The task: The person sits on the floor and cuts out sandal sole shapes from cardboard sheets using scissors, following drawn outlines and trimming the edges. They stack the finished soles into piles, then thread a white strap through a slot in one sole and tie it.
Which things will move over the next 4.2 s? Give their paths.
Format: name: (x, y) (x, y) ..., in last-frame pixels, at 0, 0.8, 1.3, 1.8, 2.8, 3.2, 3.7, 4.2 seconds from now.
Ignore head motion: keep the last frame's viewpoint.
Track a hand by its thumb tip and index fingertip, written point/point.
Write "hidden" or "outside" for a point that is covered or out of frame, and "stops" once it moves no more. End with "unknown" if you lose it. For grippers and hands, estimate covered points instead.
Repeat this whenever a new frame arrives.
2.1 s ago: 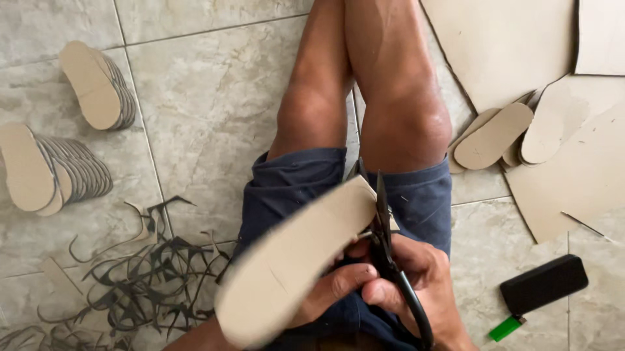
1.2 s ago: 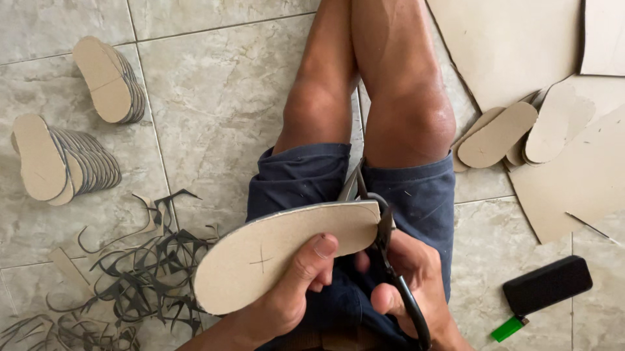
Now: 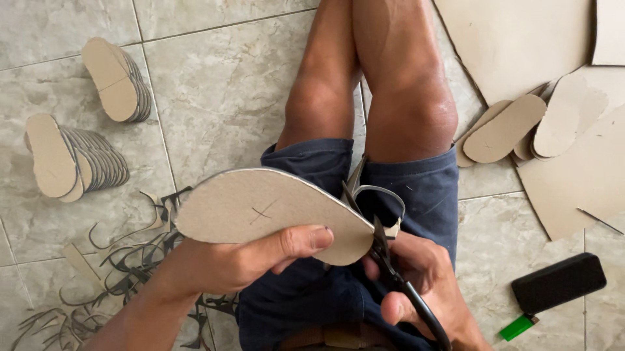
black scissors: (385, 261) (411, 249) (421, 234) (400, 252) (434, 214) outside (479, 201) (419, 230)
cardboard sole marked with a cross: (275, 212) (278, 200) (358, 210) (356, 214) (378, 234) outside (516, 123) (516, 123)
cardboard piece with drawn sole outline: hidden hidden hidden hidden hidden (343, 199) (333, 215) (354, 206)
left hand: (322, 234)/(311, 246) (324, 209)/(327, 207) (334, 209)/(345, 182) (334, 214)/(346, 185) (344, 247)/(360, 231) (318, 223)/(340, 196) (316, 219)/(327, 205) (340, 190)/(350, 162)
right hand: (400, 314)/(367, 262) (378, 268)/(378, 255) (394, 257)/(386, 259) (370, 246)/(376, 241) (407, 238)/(397, 239) outside (456, 199)/(459, 201) (394, 254)/(389, 229)

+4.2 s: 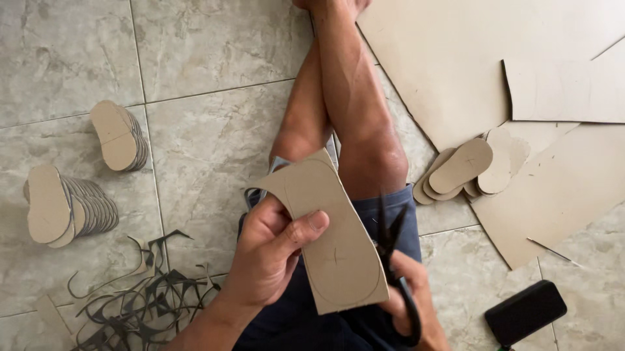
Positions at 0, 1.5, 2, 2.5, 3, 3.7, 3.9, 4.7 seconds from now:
black scissors: (391, 261) (368, 294) (366, 297) (359, 295) (362, 279) (367, 287) stops
cardboard piece with drawn sole outline: (327, 234) (313, 297) (300, 307) (269, 296) (270, 262) (271, 258) (267, 248) (270, 222)
left hand: (314, 220)/(322, 198) (322, 265)/(331, 271) (322, 275)/(330, 283) (297, 269)/(297, 278) (315, 244)/(330, 261) (319, 250)/(325, 269) (312, 251)/(314, 270) (309, 253)/(295, 274)
right hand: (370, 285)/(365, 263) (343, 306)/(340, 282) (347, 315)/(342, 289) (339, 322)/(338, 297) (349, 302)/(333, 264) (363, 316)/(346, 284) (360, 318)/(340, 282) (364, 325)/(339, 280)

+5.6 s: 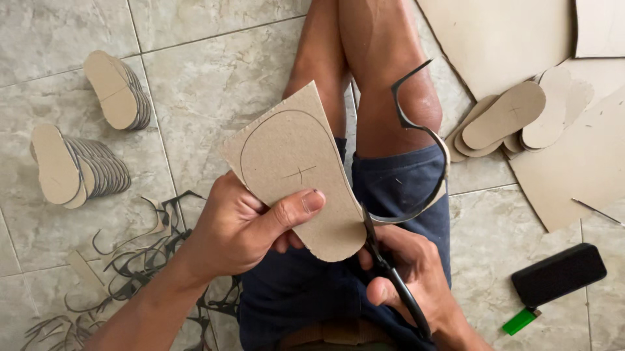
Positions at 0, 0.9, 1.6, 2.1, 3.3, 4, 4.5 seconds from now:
black scissors: (381, 261) (394, 270) (394, 276) (388, 266) (386, 255) (389, 260) (387, 263)
cardboard piece with drawn sole outline: (301, 183) (331, 231) (342, 258) (335, 271) (295, 222) (292, 232) (282, 225)
thin curved cardboard offcut: (435, 146) (439, 166) (448, 183) (447, 195) (425, 212) (397, 209) (389, 210)
left hand: (313, 199)/(318, 203) (329, 214)/(338, 221) (339, 233)/(352, 232) (336, 241)/(348, 246) (330, 219)/(345, 228) (322, 228)/(334, 228) (318, 226)/(325, 221)
right hand: (376, 293)/(363, 256) (363, 271)/(371, 260) (361, 273)/(360, 258) (362, 280)/(360, 260) (364, 282)/(361, 252) (386, 297)/(368, 259) (379, 302)/(366, 267)

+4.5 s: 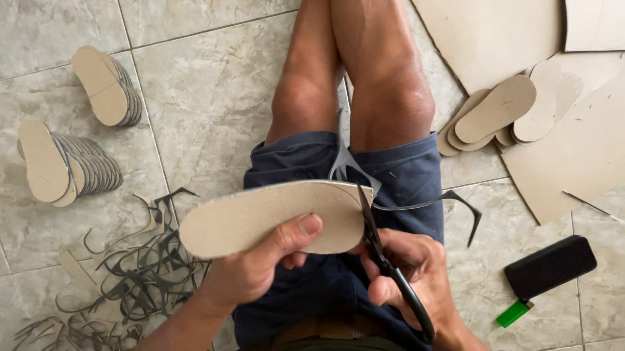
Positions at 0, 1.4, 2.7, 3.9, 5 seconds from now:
black scissors: (381, 255) (381, 264) (439, 230) (444, 245) (439, 190)
cardboard piece with drawn sole outline: (275, 219) (270, 212) (363, 198) (362, 227) (478, 113)
thin curved cardboard offcut: (383, 203) (373, 194) hidden hidden (299, 45)
left hand: (312, 219)/(319, 215) (294, 234)/(288, 239) (353, 210)/(360, 199) (353, 214)/(360, 194) (242, 23)/(235, 8)
right hand: (373, 294)/(361, 260) (381, 317)/(381, 280) (390, 237)/(379, 225) (398, 255)/(388, 244) (423, 204)/(436, 195)

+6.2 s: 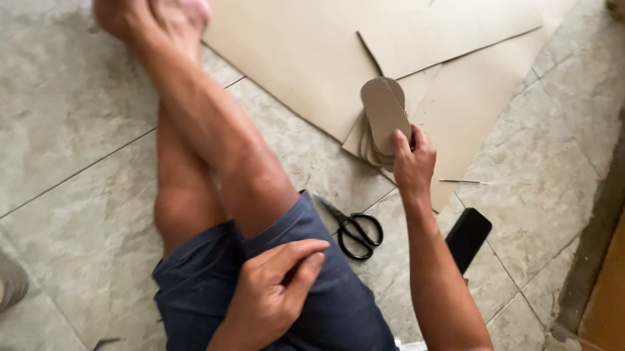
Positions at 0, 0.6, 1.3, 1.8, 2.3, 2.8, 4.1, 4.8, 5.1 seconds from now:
cardboard piece with drawn sole outline: (385, 115) (378, 109) (352, 113) hidden hidden hidden hidden hidden hidden
loose pile of cardboard soles: (385, 127) (382, 121) (358, 121) (378, 113) (368, 114) (73, 233) (34, 270) outside outside
short stack of cardboard soles: (10, 281) (10, 281) (10, 281) (10, 281) (10, 281) (10, 281) (71, 258) (36, 302) outside
left hand: (317, 259)/(321, 247) (316, 240)/(323, 233) (333, 230)/(339, 225) (338, 228)/(344, 225) (314, 243)/(322, 235) outside outside outside outside
right hand: (395, 126)/(405, 117) (364, 118)/(405, 107) (348, 129)/(377, 100) (365, 116)/(405, 85) (371, 122)/(381, 95) (117, 203)/(113, 195) (101, 278)/(20, 226) outside outside

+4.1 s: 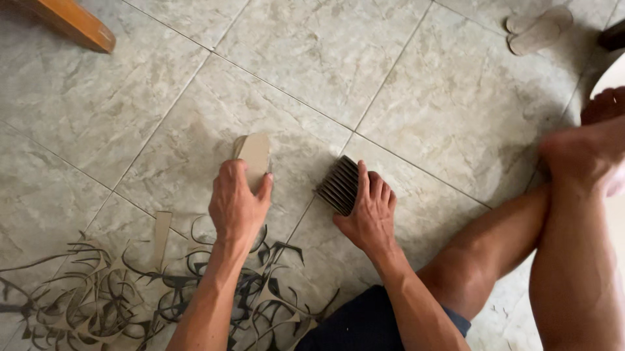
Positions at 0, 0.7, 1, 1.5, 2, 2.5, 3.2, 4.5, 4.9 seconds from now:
loose pile of cardboard soles: (350, 190) (308, 197) (256, 171) (198, 196) (311, 169) (305, 184) (308, 185) (298, 204) (295, 204)
short stack of cardboard soles: (336, 183) (314, 191) (262, 174) (219, 189) (333, 170) (332, 187) (331, 187) (318, 201) (316, 201)
tall stack of cardboard soles: (251, 161) (251, 170) (266, 180) (250, 179) (372, 171) (381, 179) (371, 189) (356, 197) (355, 196)
left hand: (271, 178)/(246, 166) (261, 210)/(222, 183) (247, 155)/(247, 140) (181, 176)/(198, 169) (334, 186)/(303, 157) (334, 210)/(294, 162) (351, 208)/(290, 158) (316, 207)/(286, 204) (319, 209)/(296, 200)
right hand: (335, 217)/(366, 157) (304, 199)/(320, 159) (274, 127)/(252, 137) (234, 155)/(266, 155) (354, 182)/(395, 152) (359, 200)/(411, 155) (354, 194)/(402, 174) (346, 206)/(384, 186) (343, 206)/(378, 180)

